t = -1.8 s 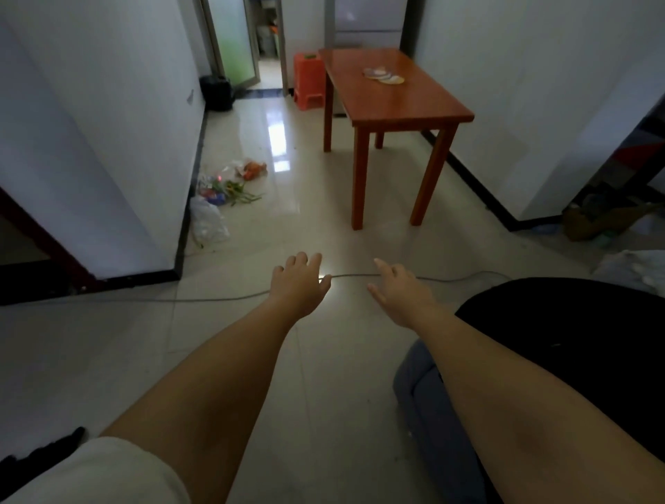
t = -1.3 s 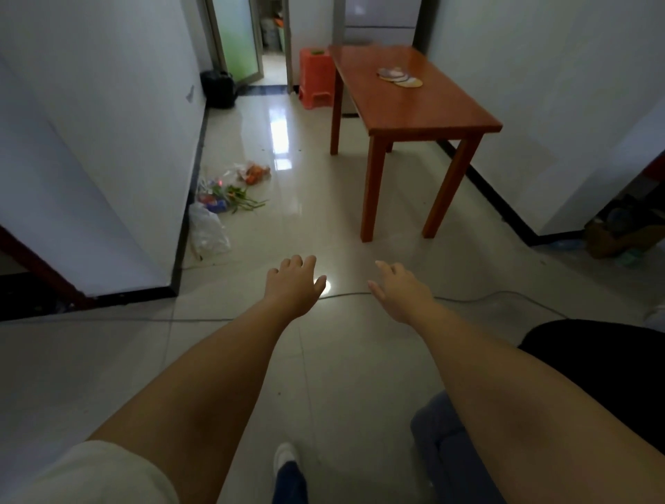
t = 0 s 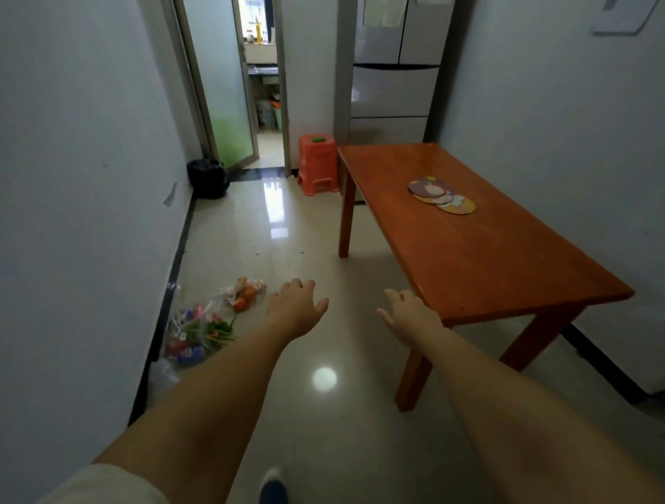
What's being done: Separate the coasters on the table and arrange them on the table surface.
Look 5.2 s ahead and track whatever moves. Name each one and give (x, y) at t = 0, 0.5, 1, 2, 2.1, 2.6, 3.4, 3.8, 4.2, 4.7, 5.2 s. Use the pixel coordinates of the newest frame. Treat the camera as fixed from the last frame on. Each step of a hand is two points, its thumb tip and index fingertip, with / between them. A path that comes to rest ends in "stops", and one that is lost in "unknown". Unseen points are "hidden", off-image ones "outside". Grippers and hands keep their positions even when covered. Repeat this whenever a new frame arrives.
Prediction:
purple coaster with pink bear: (428, 188) (428, 188) (428, 188) (426, 195) (426, 194) (417, 175) (373, 160) stops
left hand: (326, 298)/(309, 282) (343, 199)/(336, 195) (391, 165)/(384, 164) (414, 186)/(415, 189) (414, 187)/(414, 188) (407, 173)/(406, 166) (369, 154)/(369, 152) (371, 158)/(372, 158) (402, 161)/(402, 163) (434, 187)/(434, 192) (430, 188)/(428, 177)
right hand: (379, 308)/(388, 290) (377, 215)/(389, 213) (413, 174)/(425, 172) (444, 198)/(447, 204) (444, 199)/(444, 203) (436, 181)/(433, 175) (387, 169)/(384, 163) (388, 168)/(391, 171) (417, 175)/(415, 171) (448, 207)/(453, 214) (446, 204)/(440, 207)

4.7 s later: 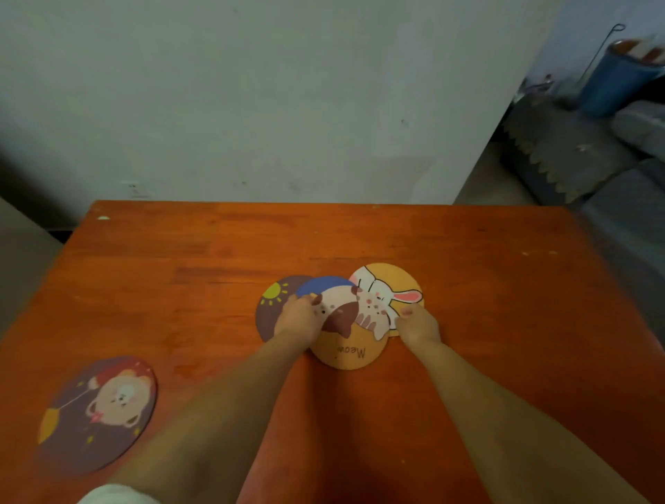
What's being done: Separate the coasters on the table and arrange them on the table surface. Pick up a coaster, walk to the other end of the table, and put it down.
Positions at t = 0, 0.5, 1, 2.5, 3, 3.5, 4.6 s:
orange Meow cat coaster: (348, 327) (345, 330) (449, 378) (514, 410) stops
blue shiba dog coaster: (321, 286) (321, 286) (321, 286) (321, 286) (328, 317) (396, 308) outside
left hand: (317, 307)/(312, 306) (307, 312)/(302, 313) (407, 354)/(403, 360) (297, 329)/(289, 325) (293, 306)/(295, 315) (357, 294)/(356, 301) outside
right hand: (402, 318)/(403, 312) (384, 313)/(381, 326) (486, 349)/(485, 353) (398, 317)/(402, 332) (365, 305)/(368, 314) (437, 301)/(437, 302) outside

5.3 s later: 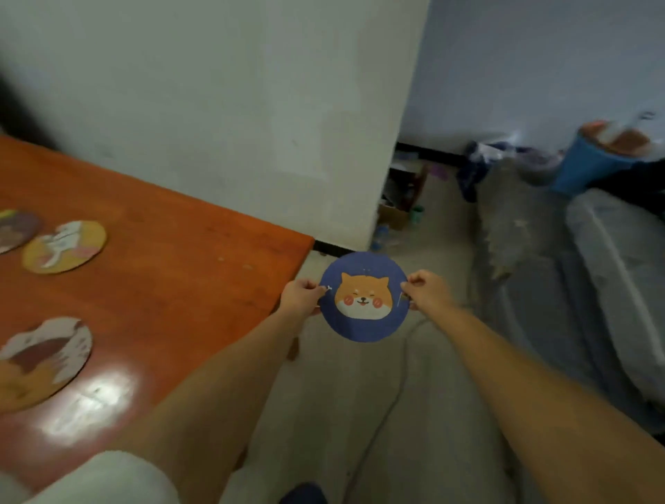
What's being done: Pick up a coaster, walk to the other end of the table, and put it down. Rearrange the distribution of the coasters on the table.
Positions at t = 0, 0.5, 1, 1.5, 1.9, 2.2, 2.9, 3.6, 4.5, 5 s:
blue shiba dog coaster: (364, 296) (246, 277) (203, 304) (202, 315) stops
yellow rabbit coaster: (64, 246) (64, 246) (64, 246) (64, 246) (64, 246) (64, 246) (64, 246) (64, 246) (78, 239) (94, 216)
left hand: (326, 288)/(322, 295) (211, 291)/(203, 295) (169, 334)/(166, 336) (169, 344)/(165, 346) (153, 316)/(145, 313) (183, 234)/(180, 239) (237, 154)/(239, 153) (108, 174)/(111, 179) (109, 255)/(119, 263) (110, 241)/(109, 231)
right hand: (402, 285)/(406, 289) (270, 248)/(274, 252) (217, 271)/(219, 272) (213, 284)/(217, 284) (213, 256)/(218, 252) (241, 207)/(246, 209) (264, 127)/(265, 131) (127, 144)/(129, 149) (43, 240)/(41, 225) (61, 220)/(55, 203)

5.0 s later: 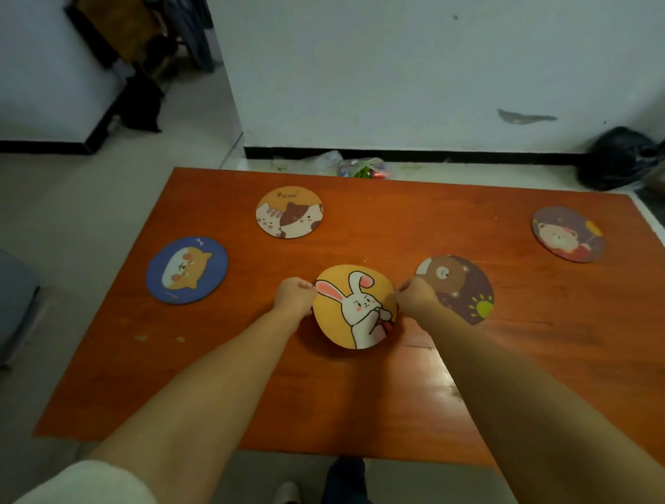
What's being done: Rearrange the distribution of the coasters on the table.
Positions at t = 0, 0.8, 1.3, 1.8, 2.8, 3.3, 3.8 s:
yellow rabbit coaster: (354, 307) (276, 356) (274, 351) stops
brown bear and sun coaster: (457, 289) (457, 289) (457, 289) (457, 289) (462, 292) (586, 336) (620, 375)
left hand: (312, 289)/(316, 293) (237, 330)/(235, 335) (278, 302)/(271, 305) (405, 281)/(403, 284) (427, 271)/(430, 270) (538, 319)/(548, 316) (577, 360)/(573, 363)
right hand: (397, 298)/(404, 297) (320, 351)/(324, 351) (386, 331)/(390, 334) (507, 304)/(503, 305) (501, 296)/(508, 293) (625, 330)/(637, 330) (654, 363)/(663, 362)

